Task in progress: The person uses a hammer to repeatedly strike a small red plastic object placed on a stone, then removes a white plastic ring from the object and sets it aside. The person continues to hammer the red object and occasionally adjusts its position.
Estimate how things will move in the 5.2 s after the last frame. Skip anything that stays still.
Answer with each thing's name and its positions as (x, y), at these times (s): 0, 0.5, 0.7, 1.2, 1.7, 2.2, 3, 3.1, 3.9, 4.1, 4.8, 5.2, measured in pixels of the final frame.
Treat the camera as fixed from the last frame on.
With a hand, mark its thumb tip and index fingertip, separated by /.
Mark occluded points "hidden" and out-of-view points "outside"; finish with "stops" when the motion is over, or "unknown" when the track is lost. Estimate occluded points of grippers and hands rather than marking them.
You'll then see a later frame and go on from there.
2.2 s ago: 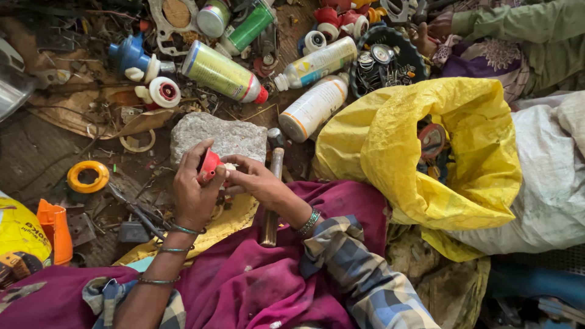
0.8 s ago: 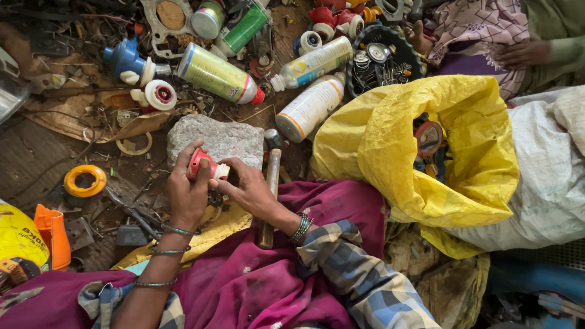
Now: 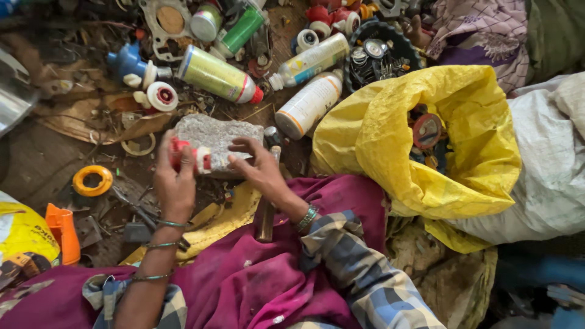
red plastic valve-like part: (186, 156) (187, 167) (186, 168) (187, 165) (198, 158) (195, 163) (198, 156) (198, 158) (200, 168) (200, 169) (193, 168) (199, 171)
hammer with wooden handle: (270, 181) (271, 187) (269, 185) (261, 180) (265, 180) (274, 175) (273, 174) (273, 174) (279, 175) (279, 176) (281, 188) (257, 194)
left hand: (188, 147)/(170, 130) (181, 157)/(159, 144) (208, 178)/(157, 145) (205, 178)/(157, 147) (215, 175)/(174, 150) (216, 176)/(160, 150) (214, 170)/(173, 151) (215, 173)/(176, 155) (221, 183)/(176, 164) (222, 185)/(176, 163) (217, 183)/(169, 159) (223, 184)/(168, 161)
right hand: (232, 158)/(234, 143) (271, 178)/(271, 168) (268, 180)/(275, 165) (268, 177)/(271, 168) (266, 184)/(262, 178) (275, 168)/(266, 174) (280, 164)/(264, 171) (279, 165)/(263, 172) (276, 164)/(269, 169) (272, 169)/(268, 171) (272, 194)/(273, 181) (256, 226)/(267, 180)

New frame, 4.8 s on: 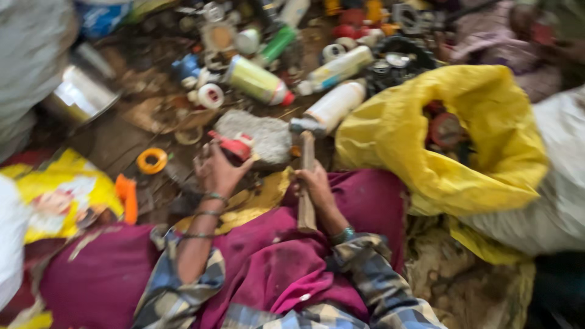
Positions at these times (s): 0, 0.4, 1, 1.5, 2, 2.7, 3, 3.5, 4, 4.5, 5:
hammer with wooden handle: (307, 166) (287, 159) (312, 135) (300, 149) (288, 165) (296, 157) (329, 119) (297, 164) stops
left hand: (254, 160)/(217, 139) (259, 162)/(216, 140) (259, 163)/(220, 140) (261, 165)/(219, 141) (261, 167)/(220, 145) (260, 162)/(224, 143) (260, 163)/(221, 142) (261, 160)/(213, 132) (217, 133)/(224, 135) (239, 152)/(227, 150) (253, 164)/(243, 162)
right hand: (299, 172)/(301, 163) (284, 190)/(295, 150) (298, 175)/(328, 136) (291, 183)/(316, 140) (279, 183)/(294, 141) (291, 183)/(307, 141) (304, 165)/(325, 132) (291, 179)/(305, 146) stops

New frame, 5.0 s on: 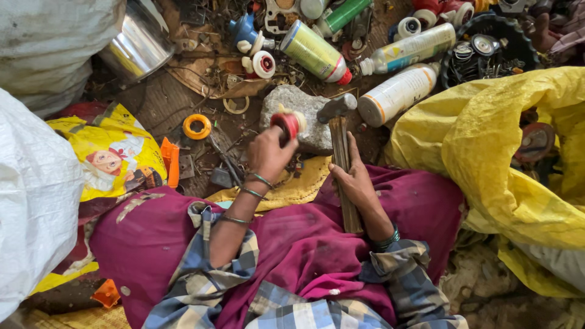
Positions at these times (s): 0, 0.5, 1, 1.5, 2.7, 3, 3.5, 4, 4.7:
red plastic valve-like part: (285, 125) (290, 130) (286, 134) (289, 137) (283, 134) (282, 134) (281, 133) (282, 133) (286, 140)
hammer with wooden handle: (341, 154) (343, 152) (345, 153) (349, 153) (338, 152) (397, 125) (425, 120) (336, 155) (323, 158)
left hand: (295, 142)/(284, 138) (300, 151)/(277, 107) (305, 149)/(268, 122) (302, 153)/(275, 119) (297, 151)/(265, 126) (296, 152)/(264, 125) (295, 151)/(266, 128) (295, 152)/(264, 125) (298, 156)/(271, 125)
right hand: (329, 166)/(351, 131) (331, 166)/(354, 131) (332, 165)/(354, 132) (341, 162)/(348, 136) (328, 182)/(357, 137) (352, 165)/(374, 141) (378, 175)/(391, 153) (330, 177)/(350, 134) (319, 169)/(328, 134)

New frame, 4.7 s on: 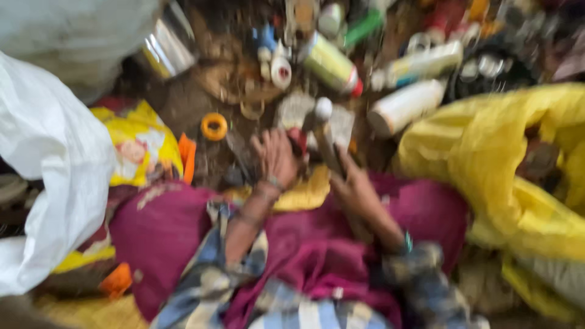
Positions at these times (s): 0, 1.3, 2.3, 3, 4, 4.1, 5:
red plastic valve-like part: (296, 141) (310, 129) (315, 125) (312, 125) (303, 132) stops
white plastic ring: hidden (327, 132) (327, 126) (322, 128) hidden hidden (313, 150)
left hand: (308, 157)/(283, 126) (285, 116)/(310, 124) (315, 138)/(300, 104) (311, 135)/(300, 107) (317, 143)/(308, 122) (316, 145)/(308, 123) (310, 141)/(314, 129)
right hand: (328, 168)/(338, 134) (324, 130)/(322, 118) (327, 134)/(323, 113) (321, 139)/(320, 111) (319, 143)/(317, 133) (318, 144)/(317, 134) (330, 145)/(323, 139)

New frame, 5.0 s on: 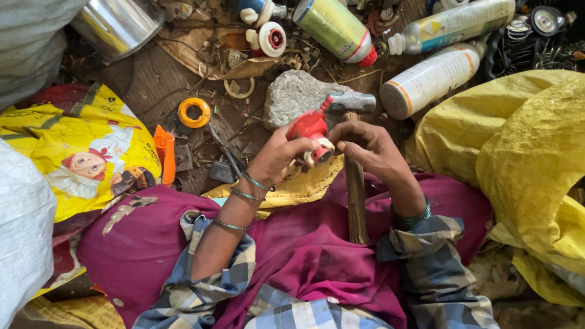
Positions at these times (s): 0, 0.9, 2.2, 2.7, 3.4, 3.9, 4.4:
red plastic valve-like part: (310, 132) (312, 132) (307, 126) (299, 124) (280, 103) (292, 99) (295, 96)
white plastic ring: (319, 152) (314, 155) (312, 149) (303, 145) (340, 121) (278, 231) hidden
left hand: (315, 142)/(322, 121) (313, 142)/(323, 127) (304, 134)/(314, 127) (278, 108)/(295, 109) (264, 92)/(270, 81) (270, 82)/(276, 72) (278, 81)/(284, 73)
right hand: (341, 147)/(333, 138) (327, 150)/(325, 138) (330, 139)/(327, 135) (323, 140)/(326, 130) (355, 120)/(352, 111) (283, 215)/(275, 207) (275, 187)/(255, 174)

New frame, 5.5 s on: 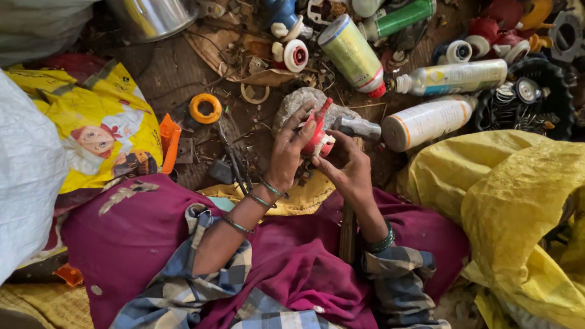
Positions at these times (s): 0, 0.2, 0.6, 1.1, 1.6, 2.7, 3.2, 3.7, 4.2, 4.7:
red plastic valve-like part: (317, 137) (317, 138) (316, 145) (317, 145) (320, 141) (291, 127) (290, 124) (294, 124) (290, 124) (288, 124)
hammer with wooden handle: (351, 178) (351, 178) (351, 178) (351, 178) (351, 178) (354, 179) (355, 177) (326, 192) (322, 185) (315, 176)
left hand: (311, 123)/(314, 104) (311, 122)/(315, 106) (317, 127)/(321, 112) (317, 128)/(321, 111) (318, 121)/(324, 102) (273, 102)/(284, 106) stops
right hand: (314, 159)/(328, 131) (314, 160)/(327, 132) (330, 151)/(325, 141) (335, 147)/(324, 142) (341, 142)/(332, 137) (360, 158)/(347, 161) (344, 184)/(352, 154) (313, 188)/(332, 149) (311, 182)/(329, 146) (307, 179)/(331, 146)

